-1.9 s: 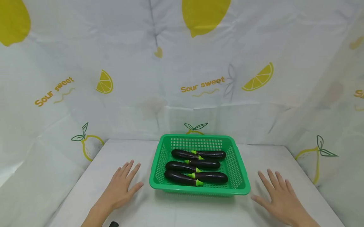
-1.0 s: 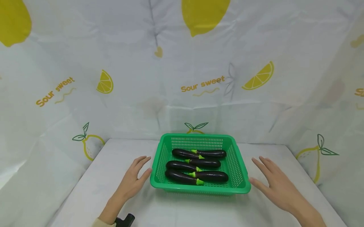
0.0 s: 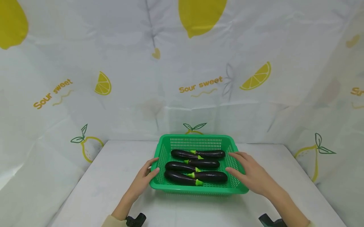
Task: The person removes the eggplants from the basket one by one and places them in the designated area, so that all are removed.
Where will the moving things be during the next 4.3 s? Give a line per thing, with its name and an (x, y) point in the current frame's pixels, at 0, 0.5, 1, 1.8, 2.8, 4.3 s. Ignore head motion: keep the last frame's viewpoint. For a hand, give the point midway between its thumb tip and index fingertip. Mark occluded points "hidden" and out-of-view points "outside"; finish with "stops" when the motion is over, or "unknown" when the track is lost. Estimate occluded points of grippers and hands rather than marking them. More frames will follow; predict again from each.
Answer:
dark purple eggplant: (209, 177) (209, 177) (209, 177) (208, 177) (207, 174) (224, 159)
right hand: (232, 161) (222, 162) (212, 164) (208, 173) (207, 174) (229, 157)

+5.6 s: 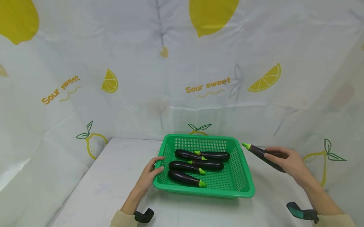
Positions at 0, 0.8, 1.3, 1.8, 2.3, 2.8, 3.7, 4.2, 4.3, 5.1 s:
dark purple eggplant: (266, 157) (262, 165) (258, 168) (258, 170) (262, 171) stops
right hand: (271, 154) (267, 162) (262, 166) (263, 165) (263, 158) (257, 150) (232, 143) (219, 144) (217, 144) (207, 153)

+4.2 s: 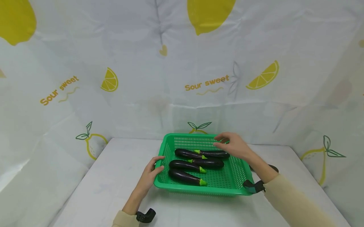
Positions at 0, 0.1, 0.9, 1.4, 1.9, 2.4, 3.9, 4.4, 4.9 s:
dark purple eggplant: (208, 163) (208, 163) (208, 163) (208, 163) (207, 163) (208, 159) (220, 146) (234, 149) (251, 154)
right hand: (219, 142) (217, 142) (207, 151) (207, 158) (209, 162) (208, 157) (225, 144) (239, 147) (256, 151)

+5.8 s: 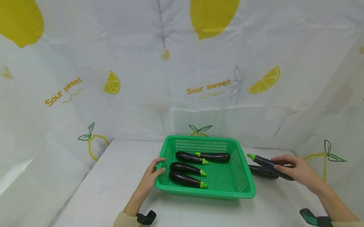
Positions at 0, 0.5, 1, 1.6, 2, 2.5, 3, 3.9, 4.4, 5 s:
dark purple eggplant: (271, 166) (270, 174) (265, 177) stops
right hand: (277, 165) (276, 173) (272, 179) (271, 177) (269, 170) (258, 159) (242, 149) (220, 145) (215, 150) (216, 156)

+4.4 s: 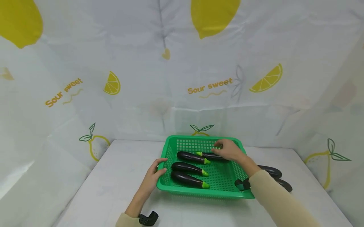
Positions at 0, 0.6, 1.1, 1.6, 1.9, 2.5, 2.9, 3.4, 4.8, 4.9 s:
dark purple eggplant: (216, 157) (214, 157) (213, 158) (213, 154) (215, 152) (224, 149) (238, 151) (258, 159) (281, 178) (281, 181)
right hand: (217, 150) (218, 156) (218, 159) (217, 153) (220, 149) (230, 146) (245, 148) (266, 155) (290, 177) (289, 178)

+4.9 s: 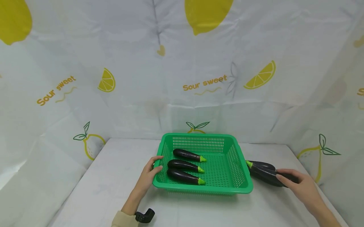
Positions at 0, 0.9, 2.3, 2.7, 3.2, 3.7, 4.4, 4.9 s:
dark purple eggplant: (274, 175) (272, 185) (287, 190) stops
left hand: (166, 162) (166, 162) (166, 162) (166, 162) (166, 162) (166, 162) (162, 157) (175, 159)
right hand: (282, 173) (280, 182) (267, 170) (254, 167) (245, 166) stops

